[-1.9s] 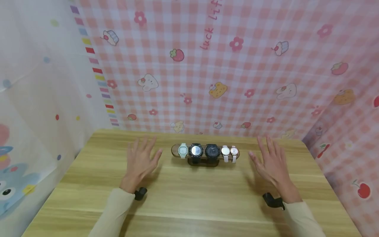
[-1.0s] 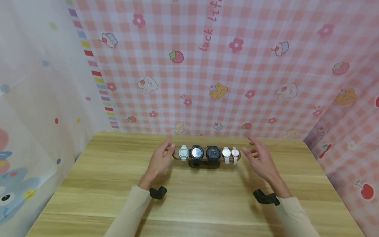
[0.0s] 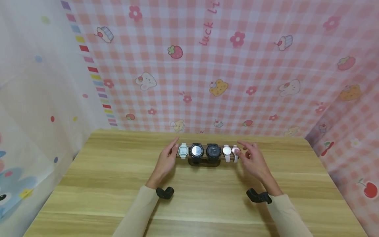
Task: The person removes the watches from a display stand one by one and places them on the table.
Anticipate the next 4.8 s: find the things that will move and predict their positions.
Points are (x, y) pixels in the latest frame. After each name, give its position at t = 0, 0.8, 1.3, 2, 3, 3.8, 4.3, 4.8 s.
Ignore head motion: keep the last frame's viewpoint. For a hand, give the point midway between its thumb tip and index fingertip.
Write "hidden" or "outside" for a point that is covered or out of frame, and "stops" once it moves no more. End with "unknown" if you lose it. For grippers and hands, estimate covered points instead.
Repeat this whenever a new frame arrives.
small rose-gold watch with pale strap: (236, 151) (236, 150) (238, 151) (240, 151) (247, 157) (248, 169) (244, 175) (243, 179)
right hand: (232, 145) (231, 146) (234, 146) (236, 146) (242, 152) (244, 164) (239, 170) (237, 173)

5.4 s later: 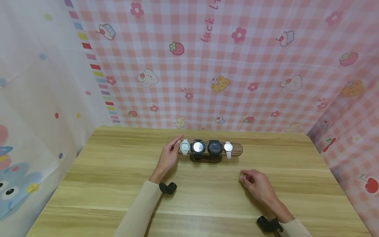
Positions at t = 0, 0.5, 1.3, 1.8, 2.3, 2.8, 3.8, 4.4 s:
right hand: (238, 172) (237, 172) (240, 162) (238, 147) (229, 143) (224, 142) (222, 143) (222, 144)

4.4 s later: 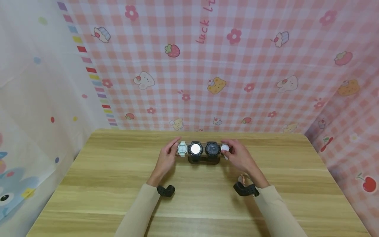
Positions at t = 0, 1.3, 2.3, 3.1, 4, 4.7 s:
round white-faced watch with white strap: (225, 149) (229, 149) (234, 149) (242, 153) (230, 169) (224, 175)
right hand: (219, 145) (223, 145) (229, 145) (236, 149) (224, 165) (219, 171)

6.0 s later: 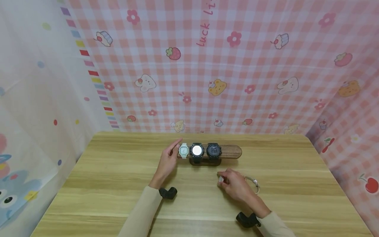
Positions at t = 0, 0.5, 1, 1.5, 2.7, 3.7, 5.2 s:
black sports watch with dark face: (214, 151) (214, 151) (214, 151) (214, 151) (214, 151) (220, 151) (234, 151)
right hand: (215, 176) (215, 176) (217, 172) (217, 154) (211, 148) (217, 148) (231, 148)

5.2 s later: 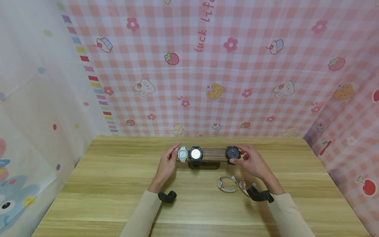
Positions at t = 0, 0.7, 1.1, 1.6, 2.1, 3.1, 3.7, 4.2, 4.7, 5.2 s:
black sports watch with dark face: (233, 153) (238, 154) (242, 155) (241, 156) (228, 163) (206, 178) (201, 182) (201, 183) stops
right hand: (229, 151) (233, 152) (236, 153) (235, 155) (223, 161) (200, 175) (197, 178) (196, 179) (195, 179) (194, 181)

